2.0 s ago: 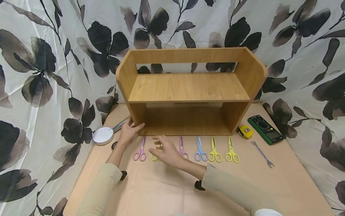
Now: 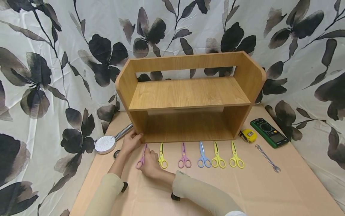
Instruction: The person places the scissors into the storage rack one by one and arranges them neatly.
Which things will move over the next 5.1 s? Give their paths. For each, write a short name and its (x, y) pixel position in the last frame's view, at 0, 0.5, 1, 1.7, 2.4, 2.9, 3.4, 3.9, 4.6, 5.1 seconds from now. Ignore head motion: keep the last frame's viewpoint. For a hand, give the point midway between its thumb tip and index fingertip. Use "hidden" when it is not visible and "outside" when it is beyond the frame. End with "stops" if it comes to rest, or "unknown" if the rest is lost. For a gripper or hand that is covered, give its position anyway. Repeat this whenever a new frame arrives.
pink scissors: (143, 158) (144, 159) (144, 162) (147, 147) (144, 103) (139, 100) stops
right hand: (142, 161) (142, 165) (144, 168) (147, 153) (142, 108) (137, 104) (134, 106) stops

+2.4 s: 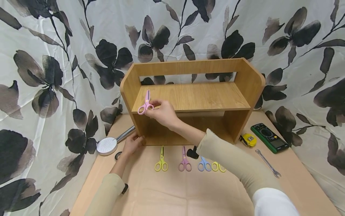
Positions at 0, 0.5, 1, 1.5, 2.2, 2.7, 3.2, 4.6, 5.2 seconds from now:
pink scissors: (147, 104) (142, 102) stops
right hand: (145, 109) (141, 105) (138, 107) (138, 108) (140, 109) (140, 108) (153, 127) (161, 165) (161, 167)

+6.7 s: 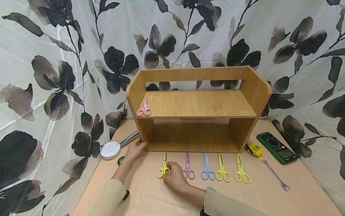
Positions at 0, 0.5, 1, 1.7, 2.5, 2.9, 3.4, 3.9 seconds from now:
yellow scissors: (164, 166) (164, 167) (162, 167) (160, 158) (161, 125) (162, 107) stops
right hand: (165, 173) (164, 173) (162, 175) (160, 166) (160, 132) (161, 114) stops

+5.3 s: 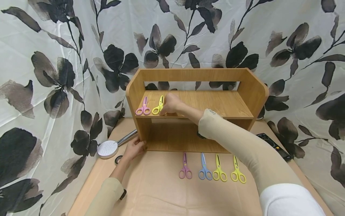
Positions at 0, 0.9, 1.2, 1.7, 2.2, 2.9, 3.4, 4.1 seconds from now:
right hand: (161, 113) (170, 116) (179, 126) (186, 151) (186, 168) (186, 172) stops

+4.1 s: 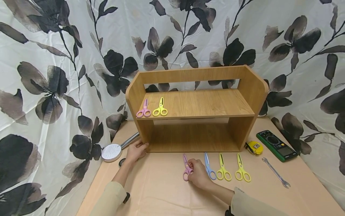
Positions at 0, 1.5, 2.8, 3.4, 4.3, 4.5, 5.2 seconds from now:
pink scissors: (187, 168) (189, 165) (179, 112) (176, 104) (176, 106) stops
right hand: (188, 172) (189, 172) (178, 118) (174, 108) (174, 113) (175, 112) (177, 113)

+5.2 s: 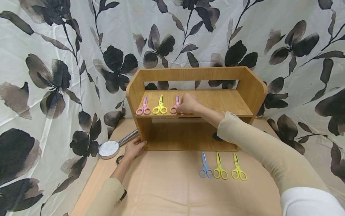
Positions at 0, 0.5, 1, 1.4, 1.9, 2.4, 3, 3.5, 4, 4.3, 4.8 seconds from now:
right hand: (179, 111) (181, 109) (200, 121) (207, 142) (207, 162) (207, 168) stops

